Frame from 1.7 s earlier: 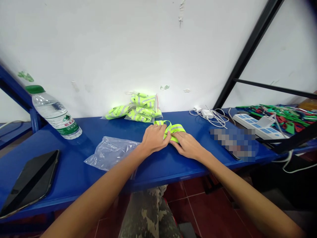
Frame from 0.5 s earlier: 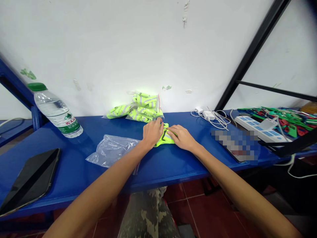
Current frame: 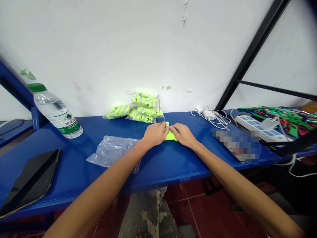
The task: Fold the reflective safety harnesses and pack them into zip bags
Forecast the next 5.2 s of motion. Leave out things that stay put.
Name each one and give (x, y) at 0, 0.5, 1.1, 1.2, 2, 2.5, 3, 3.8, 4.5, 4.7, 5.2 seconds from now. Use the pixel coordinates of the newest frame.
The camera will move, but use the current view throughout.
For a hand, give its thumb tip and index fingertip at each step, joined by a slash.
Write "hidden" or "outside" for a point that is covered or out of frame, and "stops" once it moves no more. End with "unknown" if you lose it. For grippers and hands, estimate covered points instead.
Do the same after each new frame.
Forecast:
neon yellow reflective harness: (169, 133) (166, 130) (164, 131) (164, 131) (163, 127) (163, 129) (161, 130) (164, 126) (166, 127) (167, 126) (166, 128)
clear zip bag: (115, 153) (115, 153) (115, 153) (115, 153) (115, 153) (115, 153) (115, 153) (120, 153) (134, 133) (133, 130) (133, 127)
left hand: (168, 128)/(165, 128) (162, 119)/(161, 121) (162, 120)/(160, 124) (162, 121)/(159, 125) unknown
right hand: (170, 128)/(169, 131) (165, 132)/(167, 131) (162, 136)/(159, 126) (164, 141)/(160, 125) (160, 134)/(163, 126) (158, 133)/(157, 124) (155, 134)/(156, 125) (160, 129)/(162, 122) (165, 129)/(163, 118) (167, 128)/(165, 118) (165, 132)/(162, 120)

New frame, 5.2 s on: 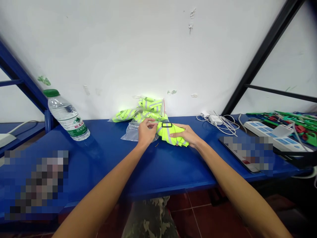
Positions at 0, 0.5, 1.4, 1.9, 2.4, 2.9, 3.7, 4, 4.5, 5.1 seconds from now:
neon yellow reflective harness: (172, 134) (172, 137) (172, 135) (173, 130) (171, 128) (171, 128) (166, 123) (165, 127) (160, 126) (161, 126)
clear zip bag: (139, 132) (139, 126) (148, 119) (150, 121) (157, 122) (160, 122) (163, 122) (164, 125) (161, 126) (161, 126)
left hand: (157, 125)/(156, 121) (162, 126)/(163, 123) (168, 129)/(170, 125) (168, 133)/(167, 135) (173, 137)/(173, 138) (177, 143)/(173, 137) (169, 135)/(168, 137) (174, 136)/(170, 132) (166, 132)/(167, 133) (169, 135)/(168, 134)
right hand: (170, 137)/(168, 125) (166, 141)/(164, 129) (168, 135)/(168, 124) (170, 133)/(173, 126) (170, 130)/(178, 125) (170, 127)/(177, 125) (171, 126)/(178, 126) (171, 124)/(180, 129) (170, 126)/(175, 131) (174, 131)/(175, 128)

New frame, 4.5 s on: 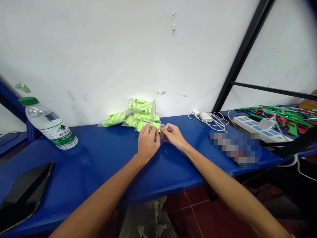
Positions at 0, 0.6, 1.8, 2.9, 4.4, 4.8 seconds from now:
left hand: (156, 134)/(157, 135) (160, 137)/(158, 135) (162, 141)/(160, 139) (162, 141)/(164, 135) (158, 136)/(160, 129) (158, 135)/(157, 125)
right hand: (160, 128)/(165, 132) (165, 132)/(165, 130) (168, 134)/(168, 129) (166, 136)/(167, 127) (164, 138)/(167, 126) (165, 139)/(165, 125)

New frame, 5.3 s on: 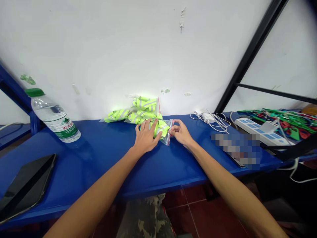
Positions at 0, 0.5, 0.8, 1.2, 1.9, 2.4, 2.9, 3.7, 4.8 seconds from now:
neon yellow reflective harness: (155, 128) (154, 128) (155, 128) (155, 129) (153, 128) (153, 127) (152, 126) (150, 127) (146, 131)
clear zip bag: (157, 129) (156, 129) (156, 129) (156, 130) (154, 129) (154, 128) (152, 127) (150, 128) (146, 132)
left hand: (161, 132)/(158, 120) (160, 131)/(156, 119) (160, 131)/(155, 119) (160, 131)/(154, 119) (159, 130)/(152, 119) (158, 130)/(150, 119) (159, 130)/(149, 119) (156, 128)/(144, 118) (154, 126)/(148, 123)
right hand: (169, 132)/(172, 123) (168, 134)/(169, 130) (168, 134)/(170, 130) (168, 138)/(168, 131) (167, 141)/(166, 131) (166, 141)/(165, 131) (165, 135)/(167, 135) (165, 132)/(166, 135) (159, 130)/(160, 134)

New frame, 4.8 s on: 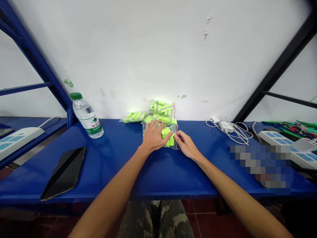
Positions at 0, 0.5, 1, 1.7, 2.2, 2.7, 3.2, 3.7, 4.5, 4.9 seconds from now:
neon yellow reflective harness: (161, 135) (160, 138) (160, 139) (158, 136) (154, 137) (155, 136) (156, 136) (158, 134) (160, 132) (182, 136)
clear zip bag: (161, 136) (160, 138) (160, 139) (159, 137) (156, 137) (157, 136) (158, 136) (159, 135) (151, 132) (122, 133)
left hand: (171, 131)/(164, 126) (167, 128)/(163, 132) (168, 128)/(163, 132) (167, 127)/(164, 130) (170, 132)/(167, 136) (168, 132)/(168, 137) (169, 133)/(167, 137) (166, 127)/(165, 132) (136, 122)/(137, 123) (120, 122)/(112, 118)
right hand: (175, 135)/(175, 139) (169, 128)/(167, 133) (169, 128)/(167, 134) (170, 138)/(171, 134) (167, 138)/(170, 134) (168, 137)/(170, 134) (170, 136)/(173, 133) (172, 133)/(173, 133) (176, 131)/(177, 133) (188, 131)/(189, 125)

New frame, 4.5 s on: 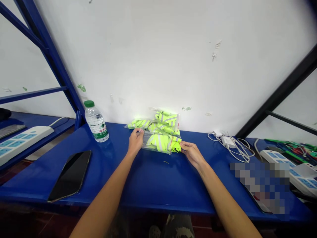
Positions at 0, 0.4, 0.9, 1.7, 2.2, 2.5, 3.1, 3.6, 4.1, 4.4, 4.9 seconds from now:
neon yellow reflective harness: (164, 143) (185, 150) (183, 151) (185, 154) (184, 144) (182, 142) (184, 155) (180, 162) (179, 162) (179, 161) (194, 152)
clear zip bag: (156, 142) (129, 142) stops
left hand: (142, 131)/(142, 132) (127, 131)/(120, 126) (172, 137)/(171, 145) (177, 145)/(176, 133) (177, 150)/(173, 131) (171, 143)/(174, 141) (169, 147)/(174, 139) (184, 147)/(182, 150) (183, 145)/(175, 152) (174, 138)/(169, 147) (170, 139)/(170, 137)
right hand: (180, 145)/(180, 146) (191, 145)/(193, 139) (196, 144)/(196, 144) (185, 148)/(181, 142) (192, 138)/(191, 133) (196, 146)/(197, 138) (188, 152)/(186, 147) (186, 152)/(177, 146) (186, 154)/(181, 149) (192, 153)/(191, 148) (185, 159)/(187, 160)

